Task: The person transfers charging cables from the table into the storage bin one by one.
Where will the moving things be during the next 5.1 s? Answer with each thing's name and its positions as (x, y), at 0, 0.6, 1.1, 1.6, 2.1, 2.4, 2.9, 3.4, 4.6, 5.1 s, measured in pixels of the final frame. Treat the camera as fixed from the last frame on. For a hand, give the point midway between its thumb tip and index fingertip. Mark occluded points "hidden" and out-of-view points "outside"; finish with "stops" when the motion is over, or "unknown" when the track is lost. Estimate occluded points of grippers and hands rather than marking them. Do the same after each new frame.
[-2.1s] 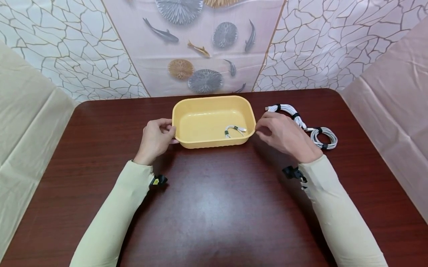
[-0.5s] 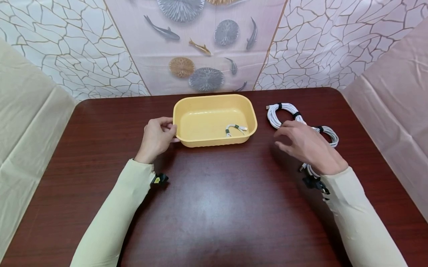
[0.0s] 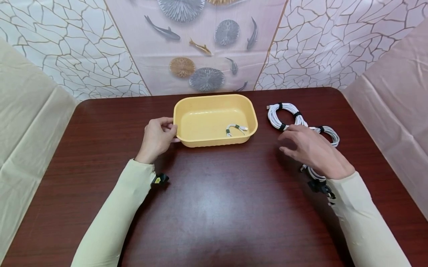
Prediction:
right hand: (283, 144) (289, 149) (294, 152) (297, 158) (300, 164) (302, 165) (305, 165) stops

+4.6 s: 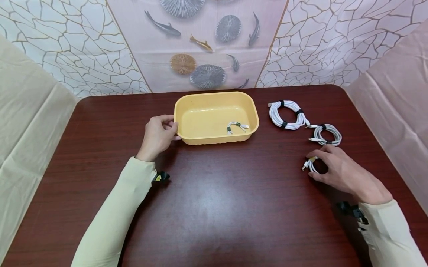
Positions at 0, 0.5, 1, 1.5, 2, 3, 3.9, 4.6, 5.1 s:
small coiled white cable with yellow tie: (318, 166) (316, 165) (315, 162) (311, 158) (309, 156) (304, 152) (299, 146) (292, 141) (288, 139)
right hand: (311, 165) (310, 164) (308, 160) (304, 157) (302, 155) (297, 150) (293, 145) (287, 142) (284, 139)

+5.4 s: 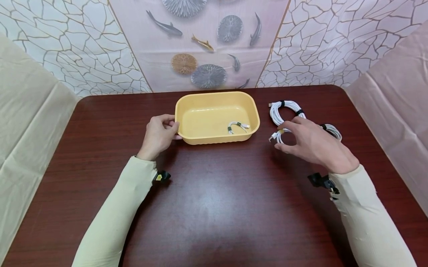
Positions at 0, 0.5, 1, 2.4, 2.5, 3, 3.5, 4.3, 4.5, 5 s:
small coiled white cable with yellow tie: (286, 138) (284, 136) (281, 135) (272, 130) (272, 130) (269, 127) (266, 124) (262, 119) (261, 118) (255, 116)
right hand: (281, 139) (279, 136) (276, 134) (268, 130) (267, 130) (266, 128) (262, 124) (259, 120) (259, 118) (253, 116)

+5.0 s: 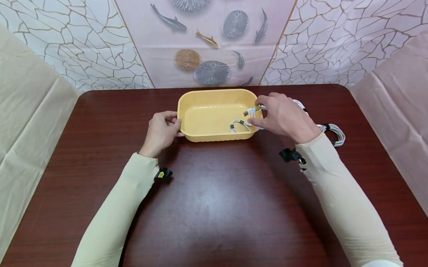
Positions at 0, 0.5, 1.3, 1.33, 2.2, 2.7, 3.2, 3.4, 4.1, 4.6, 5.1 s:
small coiled white cable with yellow tie: (259, 115) (258, 114) (255, 111) (255, 111) (251, 108) (248, 107) (245, 107) (244, 107) (241, 106) stops
right hand: (257, 114) (256, 113) (253, 110) (253, 110) (248, 106) (246, 106) (243, 105) (242, 105) (239, 106) stops

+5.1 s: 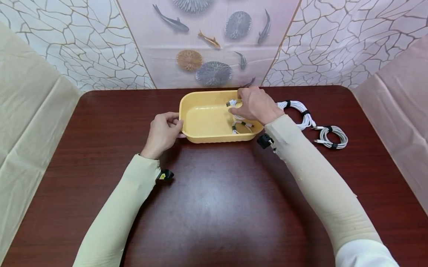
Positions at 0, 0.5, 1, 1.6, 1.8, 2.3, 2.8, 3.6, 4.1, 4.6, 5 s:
right hand: (240, 107) (240, 107) (239, 108) (238, 110) (238, 110) (236, 112) (235, 113) (235, 115) (238, 117) stops

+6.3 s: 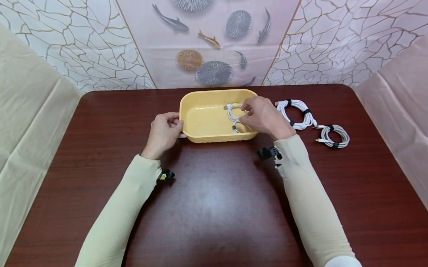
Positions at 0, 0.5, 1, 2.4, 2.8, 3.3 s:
right hand: (246, 115) (246, 116) (246, 117) (251, 115) (255, 115) (258, 113)

